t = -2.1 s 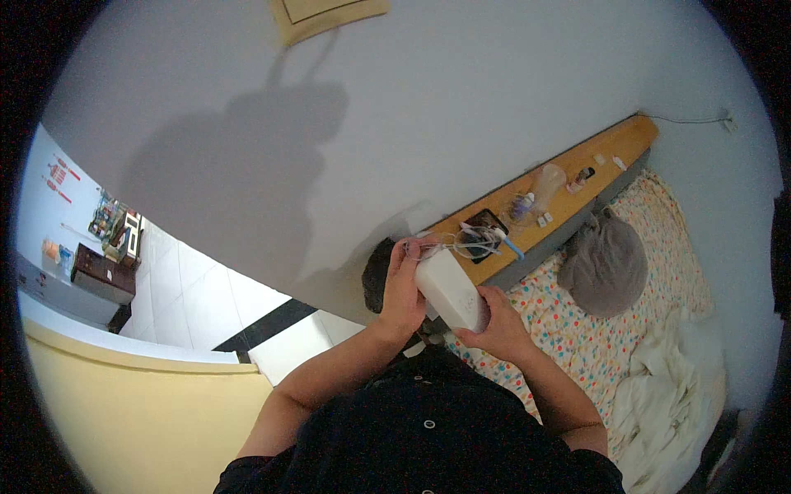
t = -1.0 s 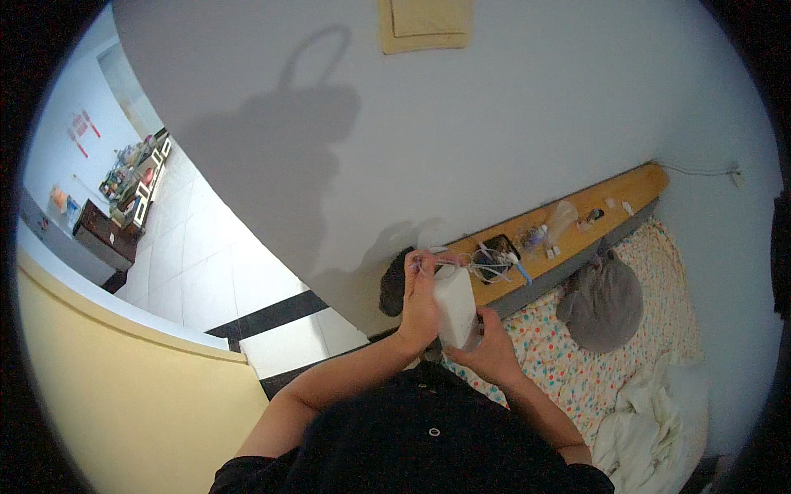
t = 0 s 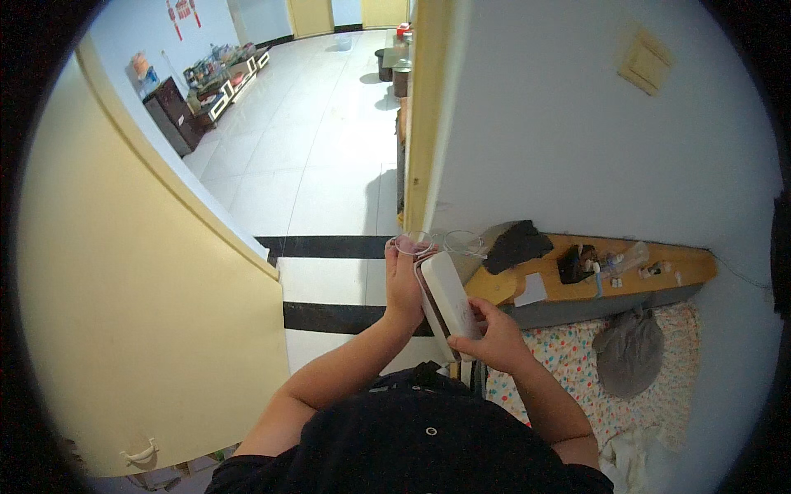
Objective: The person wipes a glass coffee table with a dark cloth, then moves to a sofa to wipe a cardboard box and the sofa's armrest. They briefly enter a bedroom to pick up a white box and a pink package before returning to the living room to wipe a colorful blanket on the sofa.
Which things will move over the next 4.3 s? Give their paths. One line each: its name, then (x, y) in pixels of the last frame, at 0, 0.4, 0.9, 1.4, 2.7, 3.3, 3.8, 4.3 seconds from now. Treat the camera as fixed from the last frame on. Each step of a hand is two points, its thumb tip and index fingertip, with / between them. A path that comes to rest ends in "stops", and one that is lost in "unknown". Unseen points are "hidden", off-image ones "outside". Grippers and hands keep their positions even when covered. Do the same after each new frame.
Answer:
white glasses case: (447, 303) (343, 309) (311, 316) (312, 307) (355, 297) (352, 298) (354, 300) (367, 305)
thin-framed eyeglasses: (439, 243) (342, 254) (312, 260) (282, 259) (334, 296) (329, 297) (330, 298) (363, 308)
left hand: (404, 240)/(414, 243) (316, 252)/(331, 255) (288, 263)/(304, 264) (266, 266)/(281, 265) (350, 334)/(370, 316) (356, 337)/(369, 325) (358, 329)/(371, 318) (320, 283)/(319, 252)
right hand: (450, 342)/(471, 300) (358, 346)/(384, 302) (330, 337)/(350, 304) (351, 330)/(358, 303) (384, 309)/(380, 294) (386, 312)/(384, 292) (387, 312)/(385, 294) (404, 311)/(402, 289)

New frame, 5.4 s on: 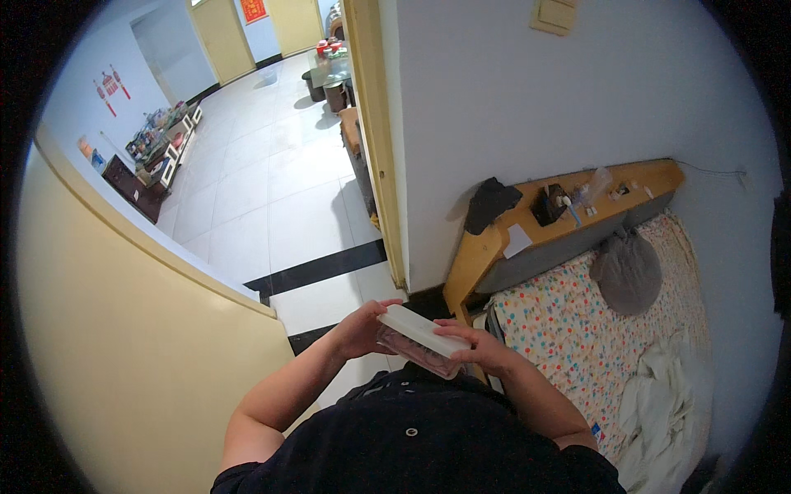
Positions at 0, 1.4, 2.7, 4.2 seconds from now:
white glasses case: (421, 340) (499, 265) (530, 230) (530, 230)
dark gray cloth: (491, 203) (491, 203) (489, 210) (345, 205)
left hand: (387, 307)/(404, 302) (480, 249)/(471, 240) (473, 212)/(476, 213) (351, 180)/(368, 188)
right hand: (451, 360)/(434, 330) (532, 248)/(531, 233) (502, 233)/(510, 219) (401, 176)/(408, 172)

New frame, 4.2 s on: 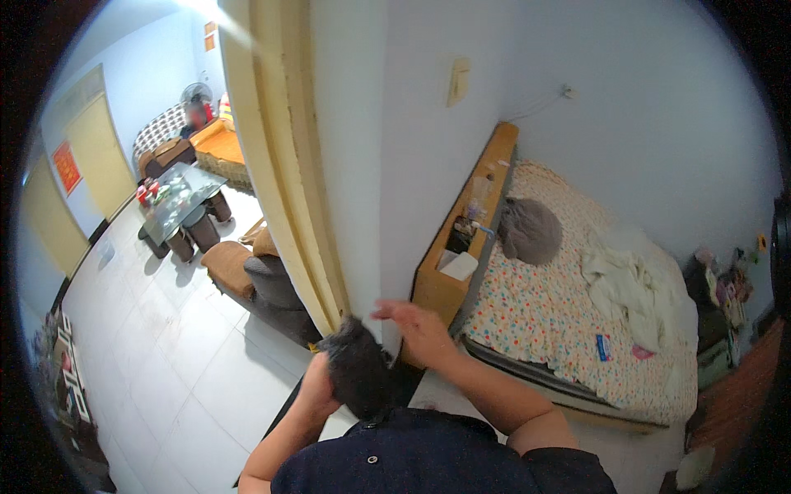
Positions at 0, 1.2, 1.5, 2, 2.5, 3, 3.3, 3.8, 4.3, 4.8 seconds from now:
dark gray cloth: (360, 368) (338, 420) (320, 466) (258, 488) (218, 447) (194, 416) (184, 395) (168, 341) (120, 344) (106, 306)
left hand: (340, 341)/(359, 337) (324, 433)/(327, 421) outside unknown
right hand: (396, 308)/(386, 299) (372, 414)/(313, 393) (327, 467)/(316, 464) (249, 489)/(247, 486) (206, 447)/(207, 445) (180, 413)/(184, 414) (172, 385)/(176, 386) (158, 335)/(163, 339) (114, 337)/(118, 335) (103, 306)/(109, 304)

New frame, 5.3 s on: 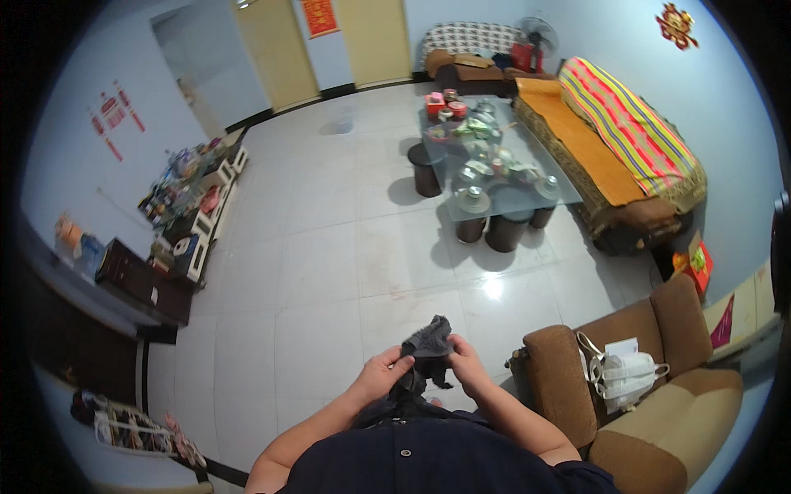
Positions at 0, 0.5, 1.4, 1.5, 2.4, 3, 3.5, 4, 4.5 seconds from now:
dark gray cloth: (426, 353) (433, 290) (411, 241) (420, 241) (566, 250) (622, 182) (671, 200) (669, 174) (667, 168)
left hand: (409, 357)/(415, 356) (386, 260)/(396, 261) (351, 221)/(357, 212) (360, 223)/(366, 214) (539, 194)/(551, 203) (612, 172)/(615, 179) (673, 203)/(675, 203) (668, 169)/(671, 167) (672, 165)/(669, 167)
right hand: (441, 355)/(437, 341) (497, 316)/(501, 310) (481, 255)/(480, 245) (491, 256)/(490, 247) (617, 287)/(606, 275) (623, 187)/(625, 191) (676, 199)/(674, 205) (703, 192)/(701, 190) (699, 161)/(699, 162)

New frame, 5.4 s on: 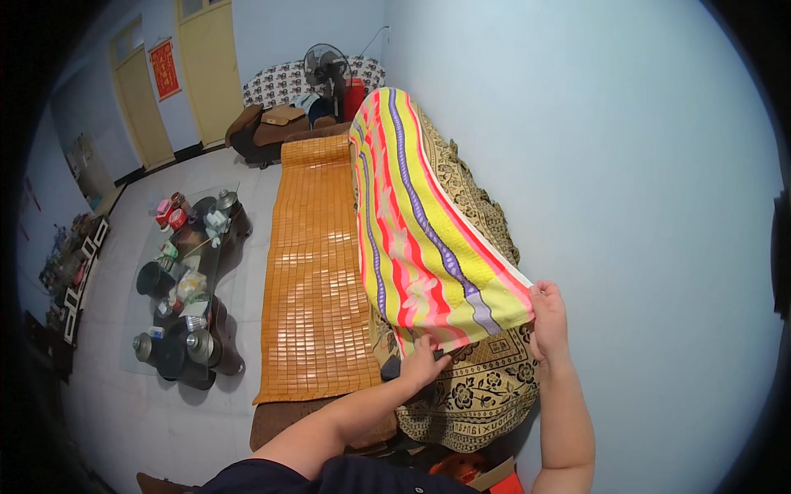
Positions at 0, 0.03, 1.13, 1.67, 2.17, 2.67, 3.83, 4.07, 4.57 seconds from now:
dark gray cloth: (395, 367) (393, 364) (435, 236) (478, 241) (467, 238) (479, 297) outside outside hidden
beige floral sofa cover: (476, 377) (476, 377) (481, 273) (492, 266) (491, 262) (505, 366) stops
left hand: (449, 359)/(430, 338) (447, 356)/(430, 336) (480, 225)/(478, 219) (503, 208)/(501, 205) (499, 212)/(494, 204) (500, 262)/(501, 272) (464, 397)/(500, 384) (459, 394)/(496, 380) (466, 396)/(499, 385)
right hand: (531, 286)/(529, 285) (536, 286)/(533, 285) (508, 357)/(518, 346) unknown

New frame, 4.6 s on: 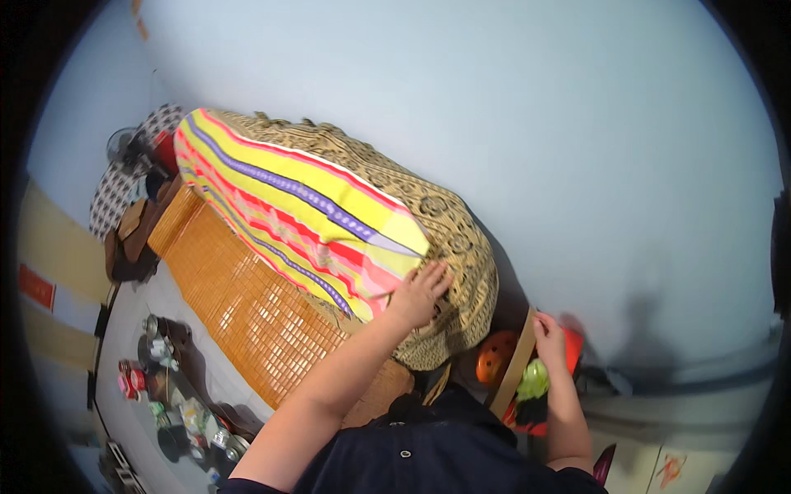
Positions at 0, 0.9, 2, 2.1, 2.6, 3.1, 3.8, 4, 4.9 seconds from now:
beige floral sofa cover: (445, 235) (336, 166) (345, 172) (344, 172) (347, 172) (337, 166) (314, 156) (313, 157) (333, 178)
left hand: (432, 304)/(451, 272) (365, 171)/(353, 167) (382, 181)/(371, 177) (382, 181)/(370, 181) (384, 173)/(379, 168) (394, 191)/(393, 191) (346, 163)/(342, 155) (347, 164)/(343, 166) (319, 151)/(309, 143)
right hand: (536, 325)/(537, 316) (416, 215)/(413, 199) (412, 215)/(413, 191) (411, 215)/(413, 191) (402, 207)/(417, 194) (379, 170)/(373, 162) (353, 182)/(360, 162) (348, 179)/(358, 165) (344, 171)/(360, 166)

